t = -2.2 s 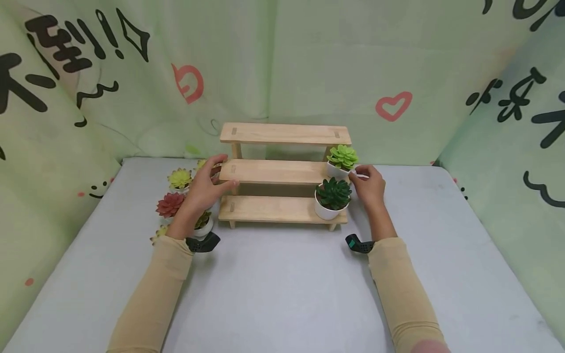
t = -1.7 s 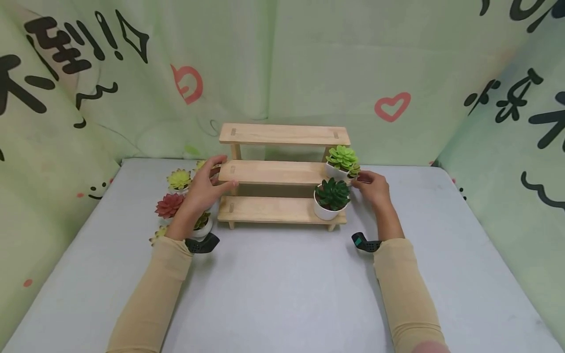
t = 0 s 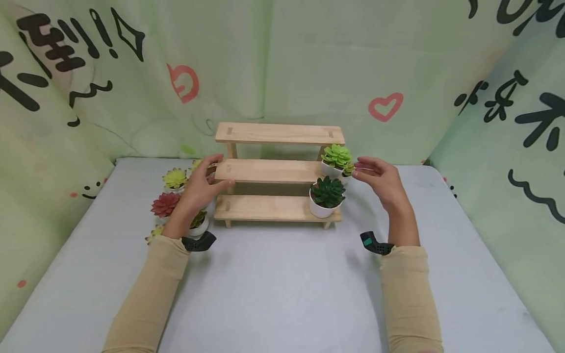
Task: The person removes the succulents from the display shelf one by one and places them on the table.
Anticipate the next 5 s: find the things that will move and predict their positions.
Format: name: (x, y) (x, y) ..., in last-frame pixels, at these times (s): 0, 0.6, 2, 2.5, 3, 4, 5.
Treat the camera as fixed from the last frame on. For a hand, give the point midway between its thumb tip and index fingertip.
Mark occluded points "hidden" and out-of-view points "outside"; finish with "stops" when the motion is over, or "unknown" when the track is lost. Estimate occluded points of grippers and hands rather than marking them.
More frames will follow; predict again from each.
light green succulent in white pot: (335, 161) (335, 160) (348, 164) (361, 169) (361, 181) (354, 195) (351, 198)
right hand: (361, 165) (350, 163) (357, 164) (370, 169) (370, 180) (364, 196) (367, 185)

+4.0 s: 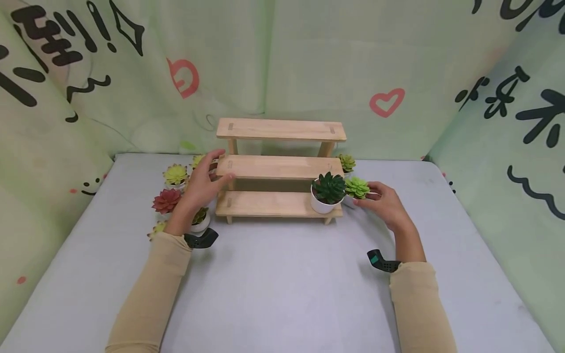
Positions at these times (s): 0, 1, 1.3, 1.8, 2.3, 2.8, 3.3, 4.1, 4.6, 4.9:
dark green succulent in white pot: (328, 193) (328, 193) (328, 193) (328, 193) (329, 193) (328, 196) (334, 198) (366, 214) (368, 218) (364, 220)
right hand: (365, 192) (368, 182) (366, 179) (347, 186) (339, 189) (334, 193) (339, 192) (370, 210) (372, 214) (368, 216)

